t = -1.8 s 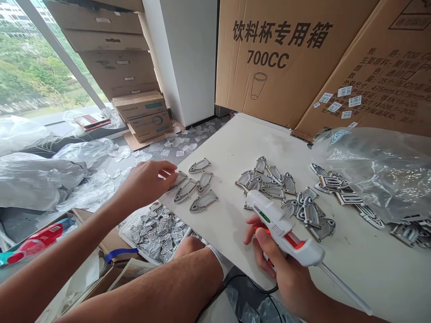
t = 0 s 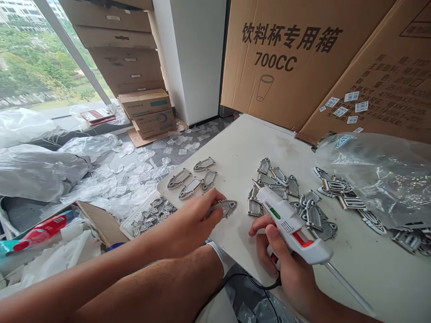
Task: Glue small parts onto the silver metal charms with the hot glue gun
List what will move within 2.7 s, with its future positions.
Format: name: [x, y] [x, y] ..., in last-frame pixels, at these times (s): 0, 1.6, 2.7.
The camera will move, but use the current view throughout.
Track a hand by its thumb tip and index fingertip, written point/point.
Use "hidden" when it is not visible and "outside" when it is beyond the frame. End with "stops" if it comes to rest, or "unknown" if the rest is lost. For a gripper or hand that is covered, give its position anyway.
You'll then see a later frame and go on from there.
white hot glue gun: [291, 226] [293, 224] [292, 244]
silver metal charm: [224, 208] [227, 217] [238, 231]
left hand: [227, 206]/[226, 210] [234, 233]/[228, 221] [259, 236]/[233, 228]
right hand: [268, 225]/[253, 237] [253, 226]/[257, 230] [248, 232]/[254, 242]

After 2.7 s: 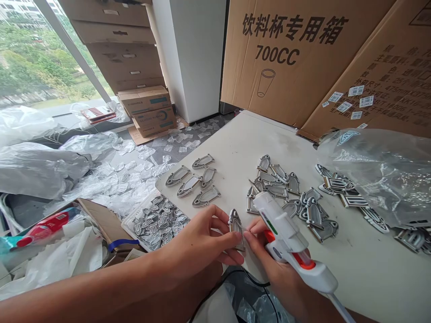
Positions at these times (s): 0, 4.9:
silver metal charm: [236, 229] [216, 205]
left hand: [257, 235]/[231, 226] [227, 201]/[219, 190]

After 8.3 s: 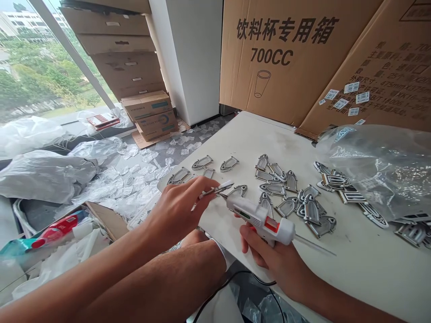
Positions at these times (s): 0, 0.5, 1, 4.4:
white hot glue gun: [260, 218] [262, 223] [264, 229] [272, 245]
silver metal charm: [217, 189] [210, 179] [206, 185] [233, 179]
left hand: [213, 193]/[215, 190] [216, 187]/[208, 178] [216, 189]/[205, 180] [225, 200]/[216, 201]

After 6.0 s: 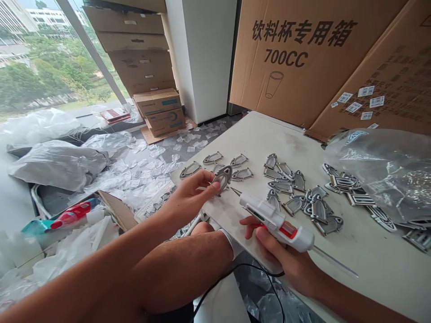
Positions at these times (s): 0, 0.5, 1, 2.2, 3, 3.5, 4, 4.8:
white hot glue gun: hidden hidden [274, 225] [276, 227] [276, 228] [280, 224] [284, 221] [317, 215]
silver metal charm: [223, 179] [215, 184] [223, 195] [226, 202] [226, 202] [222, 192] [230, 151] [234, 152]
left hand: [227, 182]/[219, 186] [224, 184]/[214, 181] [233, 195]/[223, 185] [235, 204]/[225, 192] [236, 202]/[225, 191] [226, 194]/[223, 187] [229, 152]/[233, 149] [273, 177]/[272, 169]

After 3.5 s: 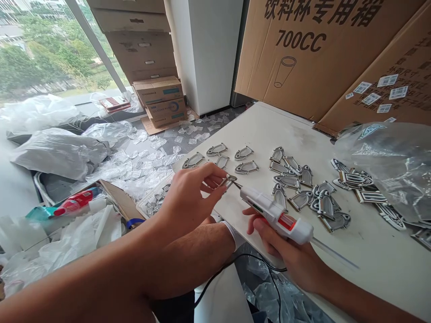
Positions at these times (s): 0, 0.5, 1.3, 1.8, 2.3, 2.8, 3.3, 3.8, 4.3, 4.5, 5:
white hot glue gun: [286, 219] [291, 215] [329, 210] [328, 214] [302, 241] [287, 238] [286, 240] [287, 239] [287, 239] [285, 236] [280, 237]
silver metal charm: [226, 184] [236, 142] stops
silver metal charm: hidden hidden [272, 161] [275, 161] [227, 184] [233, 191] [232, 194] [222, 192] [213, 180] [213, 181] [223, 200]
left hand: [230, 187]/[227, 179] [234, 143]/[238, 140] [278, 171]/[277, 163] [270, 167]/[272, 161] [241, 188]/[226, 190] [250, 198]/[234, 191] [245, 200]/[232, 198] [228, 196]/[227, 193] [232, 188]/[223, 174] [228, 185]/[217, 180] [238, 200]/[228, 191]

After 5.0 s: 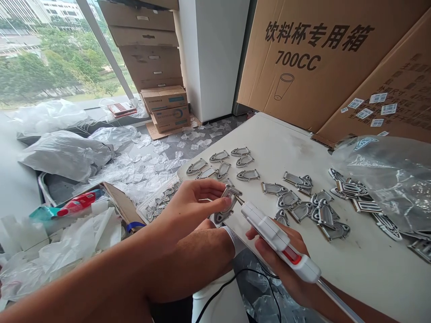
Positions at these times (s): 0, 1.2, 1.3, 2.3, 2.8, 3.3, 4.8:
white hot glue gun: [278, 240] [282, 236] [282, 235] [299, 229] [306, 226] [291, 256] [293, 239]
silver metal charm: [226, 204] [226, 201] [226, 199] [244, 191] [252, 188] stops
silver metal charm: hidden hidden hidden [277, 185] [235, 174] [239, 198] [228, 185]
left hand: [239, 203]/[230, 195] [233, 200]/[231, 198] [230, 200]/[231, 197] [278, 187]/[277, 187] [246, 177]/[231, 177] [251, 204]/[237, 198] [235, 189]/[227, 182]

